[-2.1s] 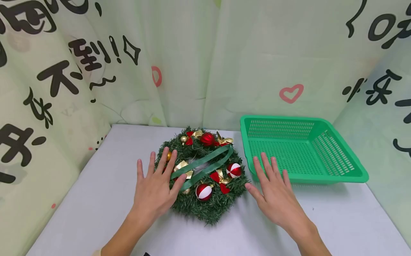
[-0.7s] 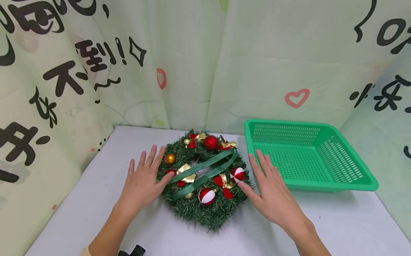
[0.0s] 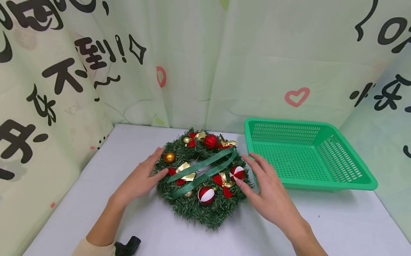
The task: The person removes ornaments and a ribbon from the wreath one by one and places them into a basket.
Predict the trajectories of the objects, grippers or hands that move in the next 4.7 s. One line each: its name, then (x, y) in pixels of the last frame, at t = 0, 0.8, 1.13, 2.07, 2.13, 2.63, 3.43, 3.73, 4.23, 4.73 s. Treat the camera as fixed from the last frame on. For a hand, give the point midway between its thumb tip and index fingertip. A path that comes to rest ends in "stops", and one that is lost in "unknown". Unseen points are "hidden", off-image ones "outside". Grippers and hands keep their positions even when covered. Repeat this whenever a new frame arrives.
right hand: (244, 167) (225, 183) (219, 187) (214, 193) (214, 193) (211, 195) (210, 196) (210, 195) stops

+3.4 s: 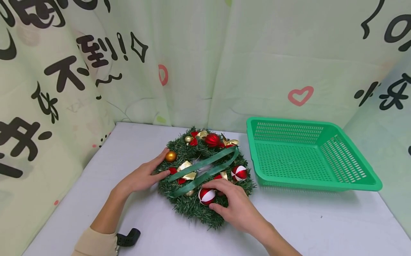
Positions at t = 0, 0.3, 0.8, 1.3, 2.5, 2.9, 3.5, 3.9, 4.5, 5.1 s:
red and white striped ball ornament: (207, 196) (207, 196) (208, 194) (210, 192) (220, 176) (226, 166) (236, 153) (241, 151) (246, 149) (253, 147)
right hand: (211, 195) (212, 195) (212, 193) (214, 192) (224, 176) (229, 167) (240, 153) (245, 151) (249, 149) (257, 146)

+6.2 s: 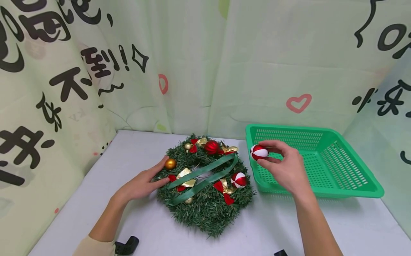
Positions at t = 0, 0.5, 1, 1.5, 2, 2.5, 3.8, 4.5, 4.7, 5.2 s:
red and white striped ball ornament: (259, 153) (261, 154) (262, 154) (265, 155) (268, 160) (268, 163) (266, 173) (268, 177) (269, 177) (272, 177)
right hand: (263, 151) (265, 151) (266, 152) (268, 153) (270, 157) (270, 162) (268, 172) stops

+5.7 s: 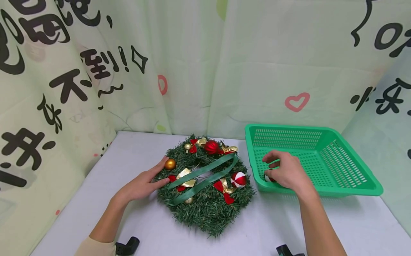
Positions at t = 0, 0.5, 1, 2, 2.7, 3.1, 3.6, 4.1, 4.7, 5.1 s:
right hand: (267, 167) (264, 164) (259, 164) (244, 172) (241, 176) (240, 178) (238, 178) stops

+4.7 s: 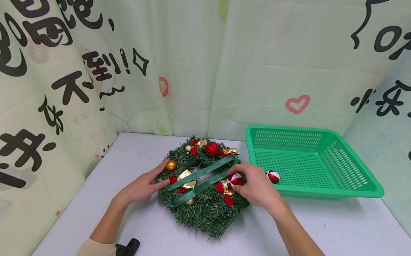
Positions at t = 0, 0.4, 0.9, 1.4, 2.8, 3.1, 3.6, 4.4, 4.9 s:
red and white striped ball ornament: (235, 181) (234, 181) (234, 180) (234, 178) (244, 169) (248, 165) (254, 159) (264, 157) (267, 159)
right hand: (236, 180) (235, 180) (235, 179) (236, 178) (245, 167) (248, 163) (255, 158) (265, 153) (267, 155)

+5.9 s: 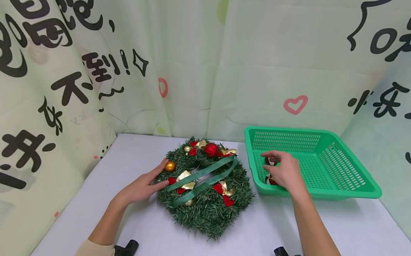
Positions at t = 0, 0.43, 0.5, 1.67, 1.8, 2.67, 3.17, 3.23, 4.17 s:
red and white striped ball ornament: (272, 161) (292, 184) stops
right hand: (266, 160) (266, 158) (266, 158) (253, 158) (249, 160) (229, 174) (218, 183) (217, 184) (204, 199)

